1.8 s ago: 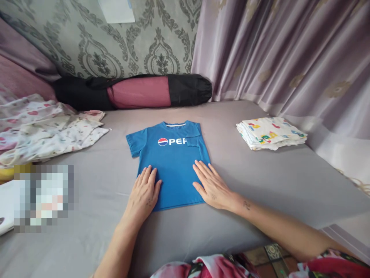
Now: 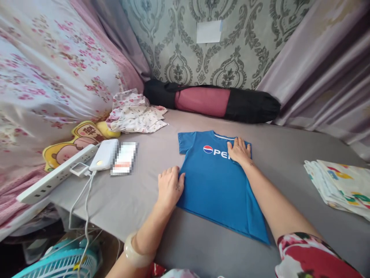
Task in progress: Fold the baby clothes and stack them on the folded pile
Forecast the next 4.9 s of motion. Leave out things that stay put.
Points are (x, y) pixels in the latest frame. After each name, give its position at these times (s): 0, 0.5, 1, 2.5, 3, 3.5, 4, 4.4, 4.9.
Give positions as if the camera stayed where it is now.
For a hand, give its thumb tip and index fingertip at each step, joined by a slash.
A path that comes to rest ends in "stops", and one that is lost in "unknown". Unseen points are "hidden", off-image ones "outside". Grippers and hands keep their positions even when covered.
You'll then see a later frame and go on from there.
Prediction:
blue Pepsi baby T-shirt: (215, 176) (215, 176) (215, 176) (215, 176) (223, 176) stops
left hand: (182, 174)/(180, 170) (181, 172)/(180, 170) (181, 174)/(181, 170) (183, 177)/(184, 172) (195, 184)/(195, 179) (197, 176)/(194, 183) (204, 194)/(205, 177) (206, 198)/(206, 180) (200, 185)/(202, 173)
right hand: (230, 142)/(236, 138) (211, 143)/(214, 136) (197, 139)/(201, 134) (195, 133)/(195, 133) (213, 140)/(213, 137) (218, 148)/(217, 145) (196, 144)/(198, 139) (199, 135)/(204, 130) (200, 137)/(202, 133)

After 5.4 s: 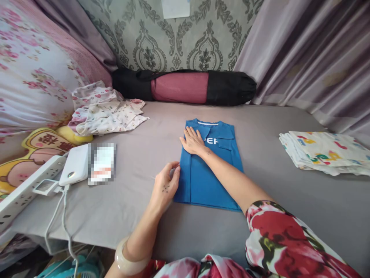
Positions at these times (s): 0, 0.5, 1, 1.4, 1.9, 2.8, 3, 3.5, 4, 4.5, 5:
left hand: (180, 167)/(181, 164) (178, 165)/(178, 165) (178, 165)/(178, 165) (178, 165)/(177, 166) (177, 165)/(177, 165) (179, 166)/(180, 167) (179, 166)/(180, 166) (180, 166)/(181, 167) (185, 171)/(186, 167) (197, 183)/(195, 168) (196, 160)/(195, 149)
right hand: (181, 138)/(184, 130) (202, 124)/(197, 123) (206, 129)/(206, 129) (203, 128)/(203, 128) (194, 130)/(191, 128) (181, 129)/(187, 123) (181, 130)/(187, 123) (182, 134)/(187, 128) (185, 134)/(187, 129) (216, 152)/(220, 143) (219, 156)/(221, 145)

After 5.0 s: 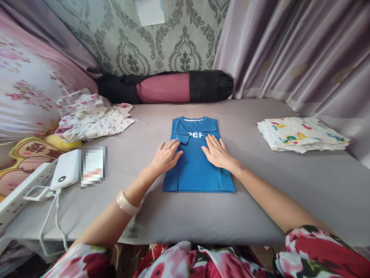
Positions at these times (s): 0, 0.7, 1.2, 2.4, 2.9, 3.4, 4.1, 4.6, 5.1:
left hand: (181, 152)/(181, 143) (175, 157)/(169, 147) (173, 174)/(170, 165) (171, 184)/(177, 178) (173, 167)/(173, 164) (175, 163)/(174, 159) (195, 176)/(196, 163) (195, 181)/(197, 167) (190, 183)/(199, 170)
right hand: (203, 147)/(206, 137) (223, 147)/(220, 146) (228, 167)/(224, 167) (231, 186)/(218, 180) (225, 168)/(221, 163) (226, 167)/(222, 159) (202, 181)/(196, 165) (202, 184)/(195, 168) (206, 186)/(197, 169)

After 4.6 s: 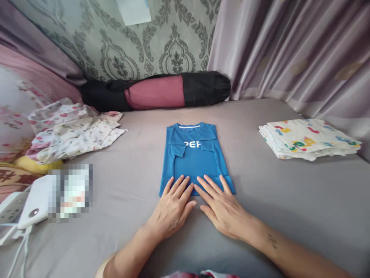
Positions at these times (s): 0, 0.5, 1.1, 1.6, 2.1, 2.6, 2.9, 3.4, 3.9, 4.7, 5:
blue Pepsi baby T-shirt: (194, 158) (194, 158) (194, 158) (194, 158) (194, 158) (195, 159) (195, 159) (196, 179) (195, 169) (193, 151) (193, 150)
left hand: (194, 203)/(196, 185) (189, 206)/(198, 189) (179, 192)/(182, 174) (191, 202)/(197, 190) (190, 195)/(195, 193) (190, 192)/(194, 188) (168, 187)/(182, 179) (157, 212)/(179, 204) (170, 171)/(166, 171) (168, 142)/(169, 140) (168, 142)/(168, 140)
right hand: (203, 207)/(194, 187) (208, 209)/(197, 189) (214, 200)/(209, 177) (209, 211)/(198, 189) (209, 201)/(198, 186) (224, 185)/(208, 176) (229, 184)/(211, 174) (246, 207)/(218, 198) (222, 165)/(219, 165) (214, 135)/(214, 136) (214, 134)/(215, 136)

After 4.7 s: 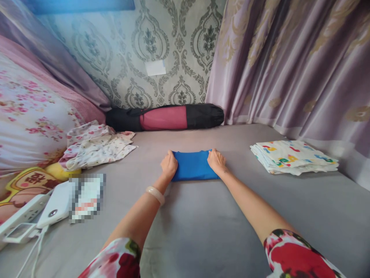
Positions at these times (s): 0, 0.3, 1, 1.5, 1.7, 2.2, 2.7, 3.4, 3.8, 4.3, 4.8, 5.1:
left hand: (172, 157)/(173, 156) (172, 157)/(172, 156) (172, 153)/(169, 156) (190, 162)/(188, 156) (190, 163)/(187, 156) (188, 161)/(183, 155) (188, 162)/(178, 154) (183, 161)/(176, 154) (176, 161)/(173, 156) (164, 166)/(162, 161) stops
right hand: (211, 152)/(212, 153) (211, 151)/(213, 153) (211, 152)/(213, 153) (192, 162)/(191, 154) (193, 163)/(191, 156) (194, 163)/(193, 155) (199, 159)/(203, 152) (204, 159)/(208, 153) (201, 157)/(205, 150) (199, 157)/(203, 151) (192, 158)/(197, 152) (182, 159)/(186, 153)

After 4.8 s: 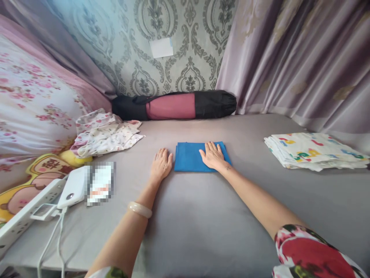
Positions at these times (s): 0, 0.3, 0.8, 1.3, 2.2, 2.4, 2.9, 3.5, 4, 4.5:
left hand: (171, 155)/(168, 150) (170, 155)/(168, 150) (171, 156)/(167, 151) (170, 156)/(168, 152) (173, 155)/(175, 150) (187, 156)/(187, 149) (190, 154)/(189, 153) (198, 153)/(194, 146) (196, 149)/(191, 144) (189, 147)/(187, 145)
right hand: (201, 149)/(206, 143) (190, 150)/(194, 143) (181, 148)/(185, 142) (178, 151)/(180, 143) (184, 155)/(185, 145) (192, 156)/(193, 147) (194, 154)/(194, 148) (204, 151)/(206, 144) (212, 148)/(216, 142) (216, 145)/(214, 144)

